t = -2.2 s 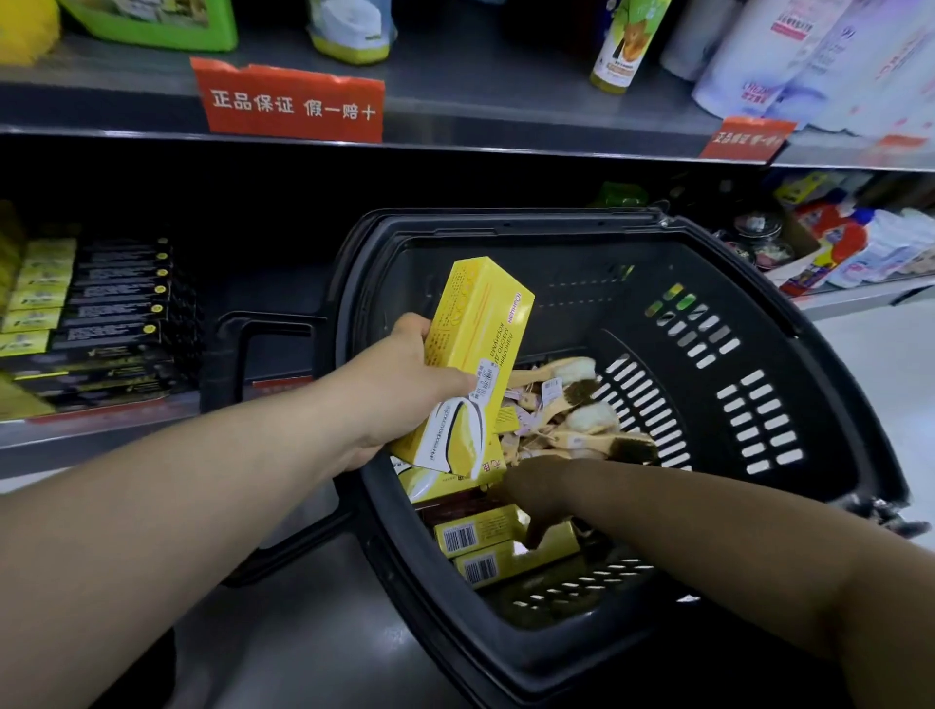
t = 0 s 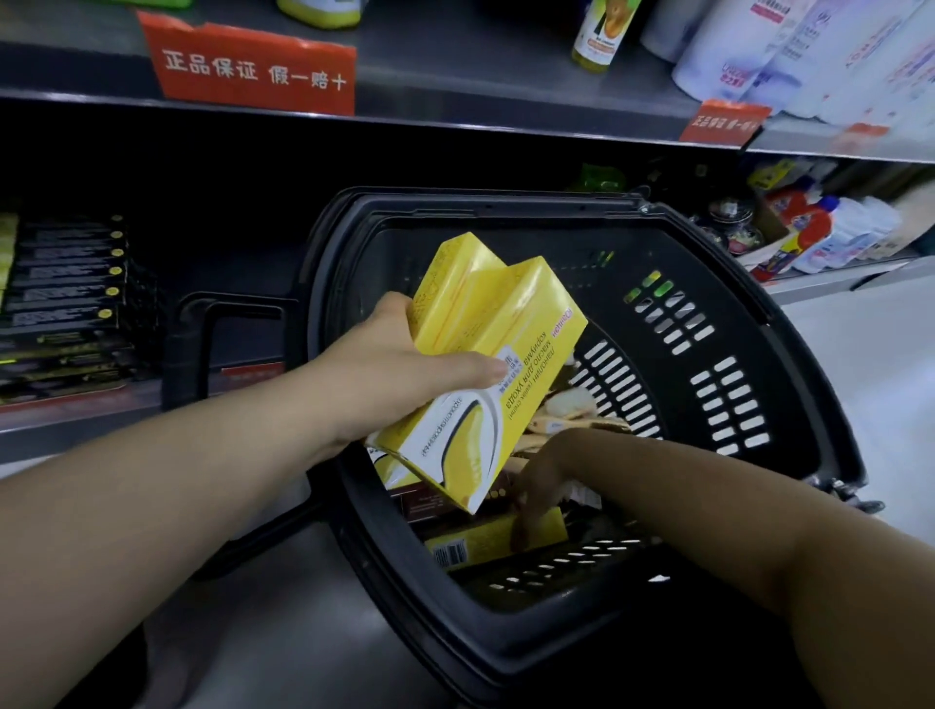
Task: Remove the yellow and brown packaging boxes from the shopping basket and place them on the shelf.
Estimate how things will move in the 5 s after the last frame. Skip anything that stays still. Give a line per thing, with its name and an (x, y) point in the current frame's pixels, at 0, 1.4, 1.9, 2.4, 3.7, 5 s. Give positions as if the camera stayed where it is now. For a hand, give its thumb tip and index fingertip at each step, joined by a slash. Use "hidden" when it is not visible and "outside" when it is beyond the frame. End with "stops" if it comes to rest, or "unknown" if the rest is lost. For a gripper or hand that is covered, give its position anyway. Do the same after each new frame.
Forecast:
yellow packaging box: (446, 292) (66, 289) (7, 277) outside (8, 315) (105, 259)
yellow packaging box: (489, 383) (238, 308) (183, 307) outside (234, 250) hidden
yellow packaging box: (494, 539) (238, 246) (255, 220) (223, 305) (216, 334) (216, 334)
left hand: (505, 361)/(444, 314) (134, 248)/(197, 307) (89, 248)/(126, 311) outside outside (52, 254)/(69, 264)
right hand: (512, 543)/(514, 504) (257, 178)/(241, 191) (258, 174)/(240, 202) (232, 306)/(210, 271) (193, 221)/(230, 205) (84, 228)/(87, 242)

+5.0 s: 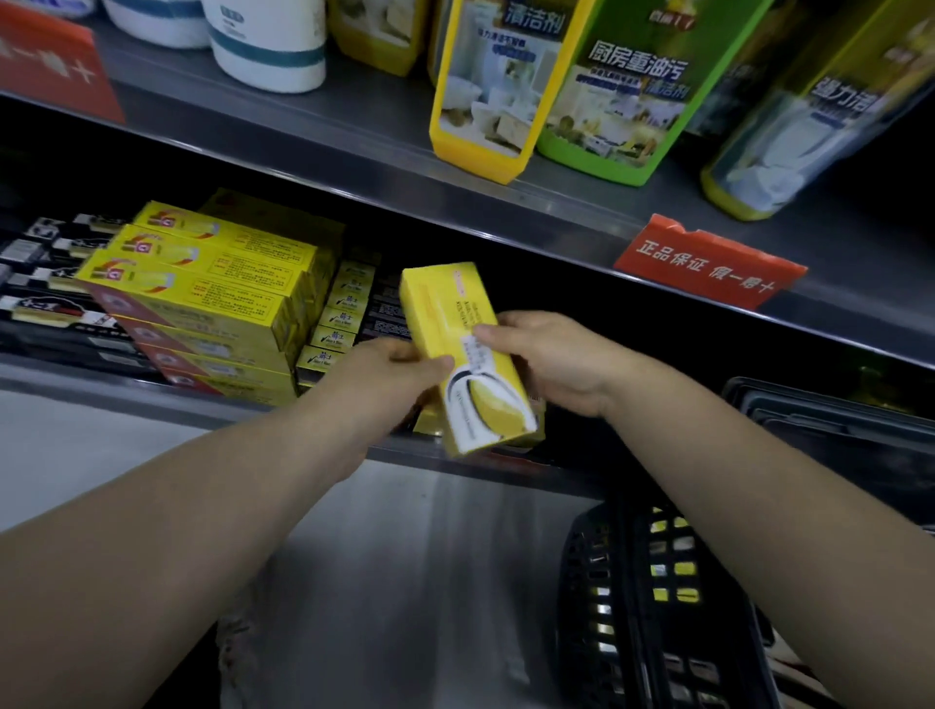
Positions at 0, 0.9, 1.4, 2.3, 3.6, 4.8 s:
yellow packaging box: (467, 358) (484, 365) (512, 372) stops
yellow packaging box: (760, 651) (760, 651) (760, 651) (711, 574) (872, 533) outside
yellow packaging box: (717, 531) (717, 531) (717, 531) (717, 531) (713, 519) outside
left hand: (450, 354)/(442, 355) (464, 376)/(474, 366) (760, 513)/(766, 490) (797, 560)/(848, 530) (830, 471)/(806, 467) outside/(831, 499)
right hand: (471, 333)/(460, 339) (518, 393)/(527, 398) (742, 429)/(730, 418) (701, 577)/(690, 535) (669, 512)/(670, 520) outside/(908, 558)

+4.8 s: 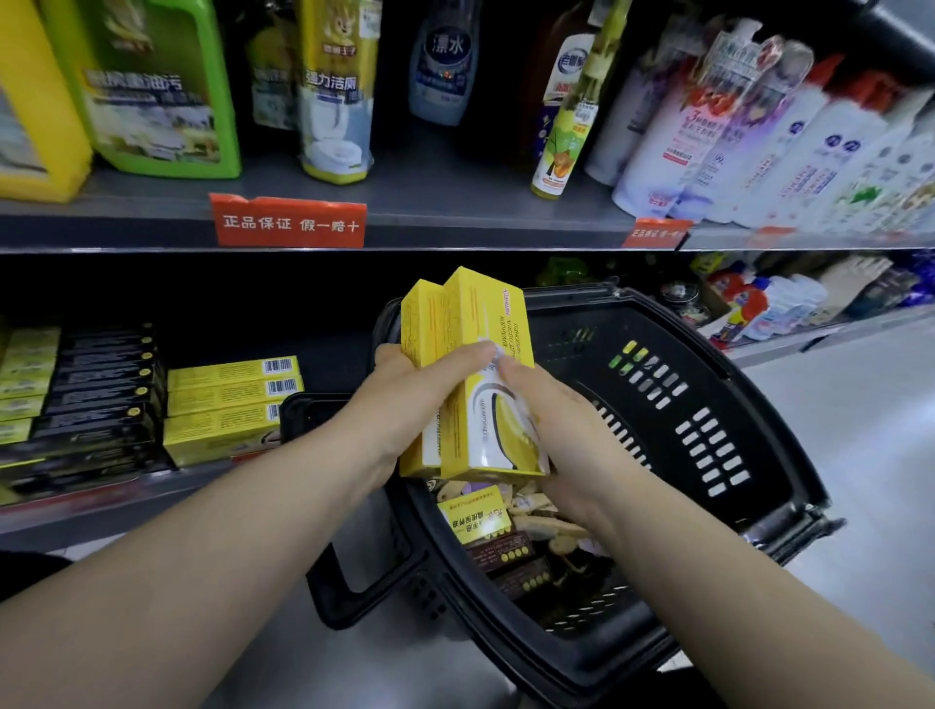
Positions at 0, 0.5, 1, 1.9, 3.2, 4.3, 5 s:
yellow packaging box: (422, 373) (160, 426) (59, 367) (199, 353) (221, 336) stops
yellow packaging box: (491, 374) (306, 340) (227, 322) hidden hidden (229, 354) (229, 354)
yellow packaging box: (473, 515) (473, 515) (473, 515) (473, 515) (473, 515) (482, 417) (455, 365)
left hand: (493, 343)/(433, 355) (164, 355)/(169, 396) (23, 312)/(24, 356) (136, 339)/(152, 354) (289, 349)/(306, 335) (478, 391)/(455, 343) (437, 368)/(429, 365)
right hand: (492, 360)/(466, 369) (321, 327)/(309, 339) (249, 324)/(236, 286) (158, 336)/(161, 361) (323, 324)/(306, 323) (509, 442)/(485, 371) (449, 368)/(452, 349)

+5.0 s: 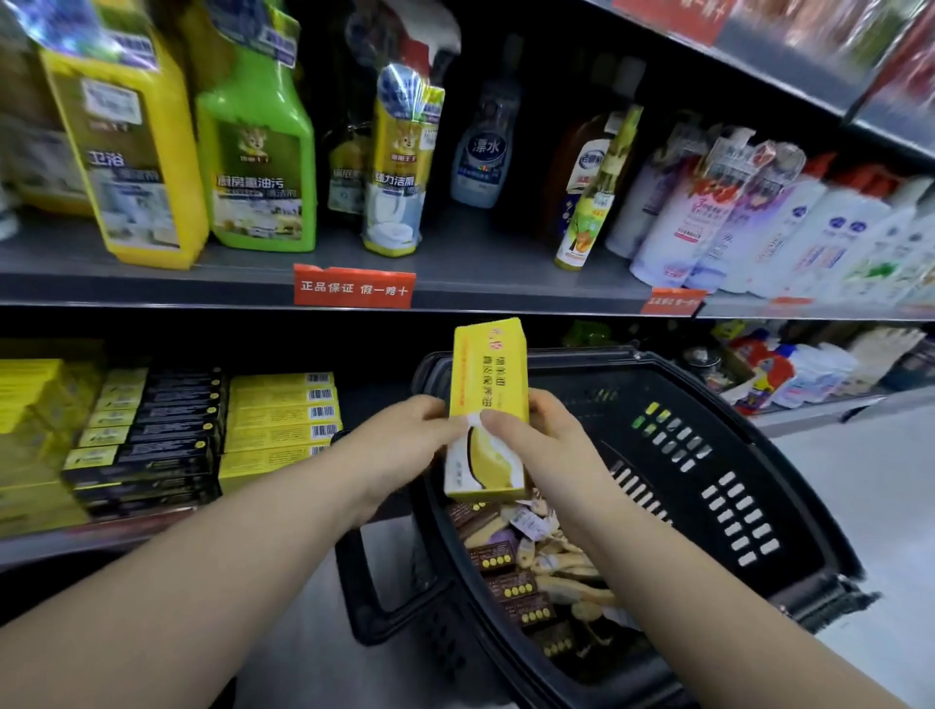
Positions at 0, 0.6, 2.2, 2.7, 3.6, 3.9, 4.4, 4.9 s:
yellow packaging box: (488, 409) (377, 415) (273, 365) stops
brown packaging box: (491, 557) (491, 557) (491, 557) (491, 557) (491, 557) (491, 557) (473, 554) (567, 462)
left hand: (472, 411)/(464, 410) (414, 372)/(415, 408) (231, 418)/(205, 367) (239, 413)/(219, 368) (514, 521)/(491, 514) (516, 514)/(488, 507) (501, 491)/(478, 489) (558, 439)/(537, 469)
right hand: (483, 411)/(485, 396) (422, 420)/(434, 343) (287, 363)/(285, 353) (283, 386)/(288, 378) (527, 592)/(517, 580) (537, 575)/(517, 552) (467, 537)/(455, 526) (585, 495)/(576, 458)

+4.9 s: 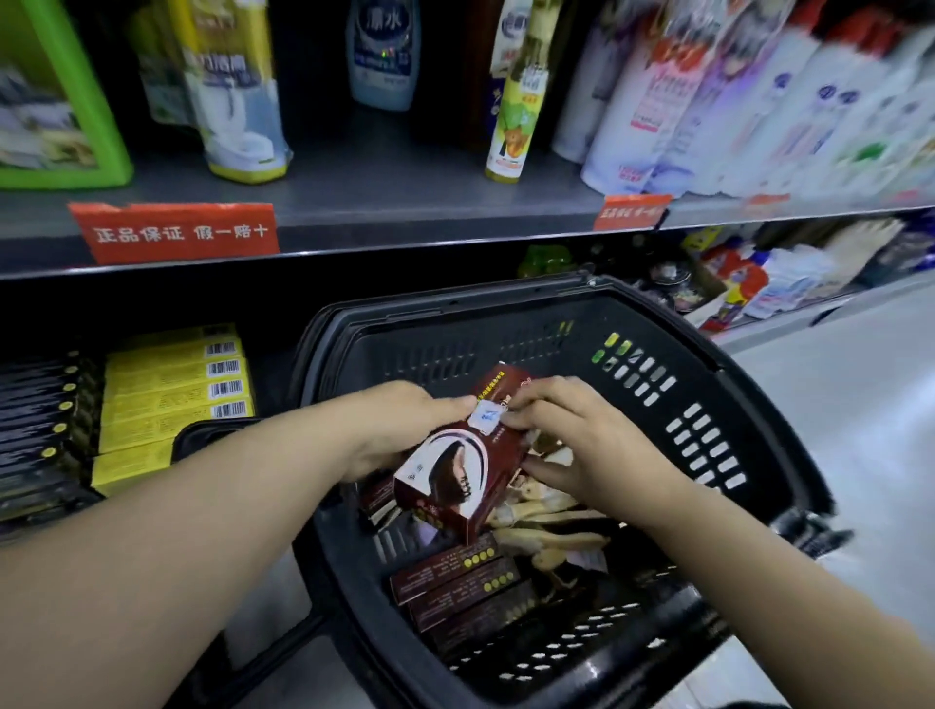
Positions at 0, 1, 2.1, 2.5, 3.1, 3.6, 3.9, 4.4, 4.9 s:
brown packaging box: (467, 453) (386, 377) (376, 358) (315, 317) (265, 306) (260, 356) (310, 426) (167, 401) (67, 384)
brown packaging box: (443, 567) (428, 583) (456, 377) (389, 356) (340, 340) (345, 363) (406, 413) (298, 385) (172, 398)
brown packaging box: (381, 503) (381, 503) (381, 503) (381, 503) (425, 457) (481, 397) (496, 421) (331, 342) (276, 391)
left hand: (483, 403)/(465, 438) (421, 363)/(393, 341) (474, 345)/(419, 343) (412, 328)/(366, 316) (356, 313)/(331, 327) (351, 324)/(320, 349) (414, 362)/(371, 391) (308, 341)/(314, 373) (189, 366)/(156, 366)
right hand: (522, 464)/(507, 423) (437, 568)/(420, 560) (501, 415)/(520, 347) unknown

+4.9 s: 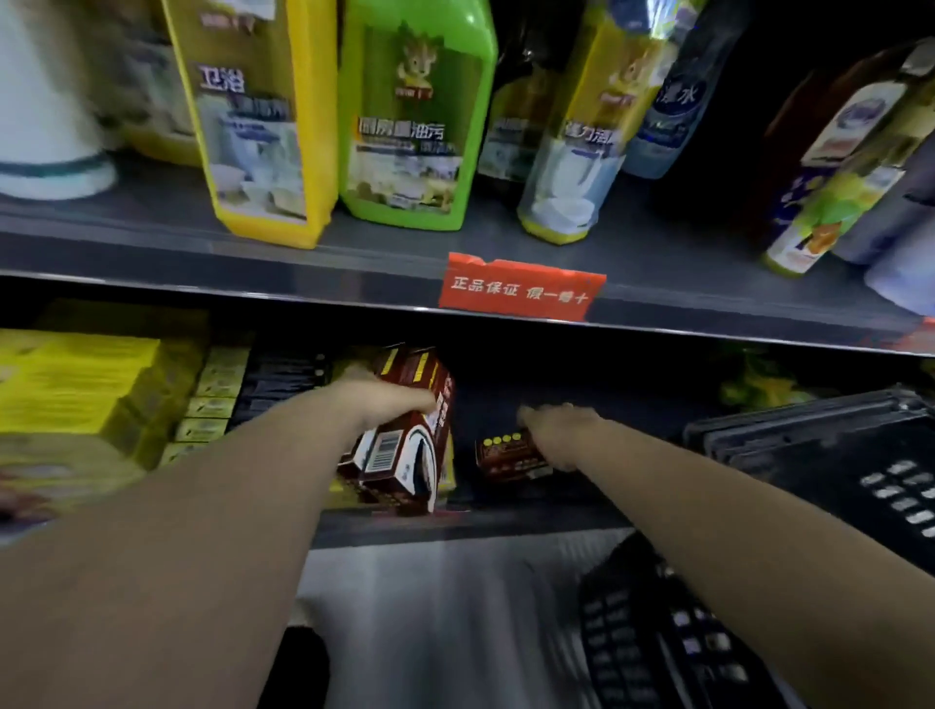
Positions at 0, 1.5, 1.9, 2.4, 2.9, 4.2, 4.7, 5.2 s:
brown packaging box: (371, 412) (407, 424) (418, 421) (471, 422) (502, 404) (582, 459) stops
brown packaging box: (412, 431) (497, 427) (501, 443) (503, 446) stops
brown packaging box: (514, 453) (513, 475) stops
brown packaging box: outside outside outside outside outside outside outside (707, 692)
left hand: (440, 406)/(395, 393) (413, 382)/(401, 406) (425, 390)/(423, 413) (468, 400)/(470, 413) (422, 397)/(426, 397) outside/(793, 674) (793, 697)/(756, 679) (770, 616)/(742, 613)
right hand: (545, 464)/(523, 420) (508, 437)/(496, 400) (516, 479)/(524, 412) (471, 411)/(468, 412) (518, 406)/(503, 373) (832, 699)/(811, 689) unknown

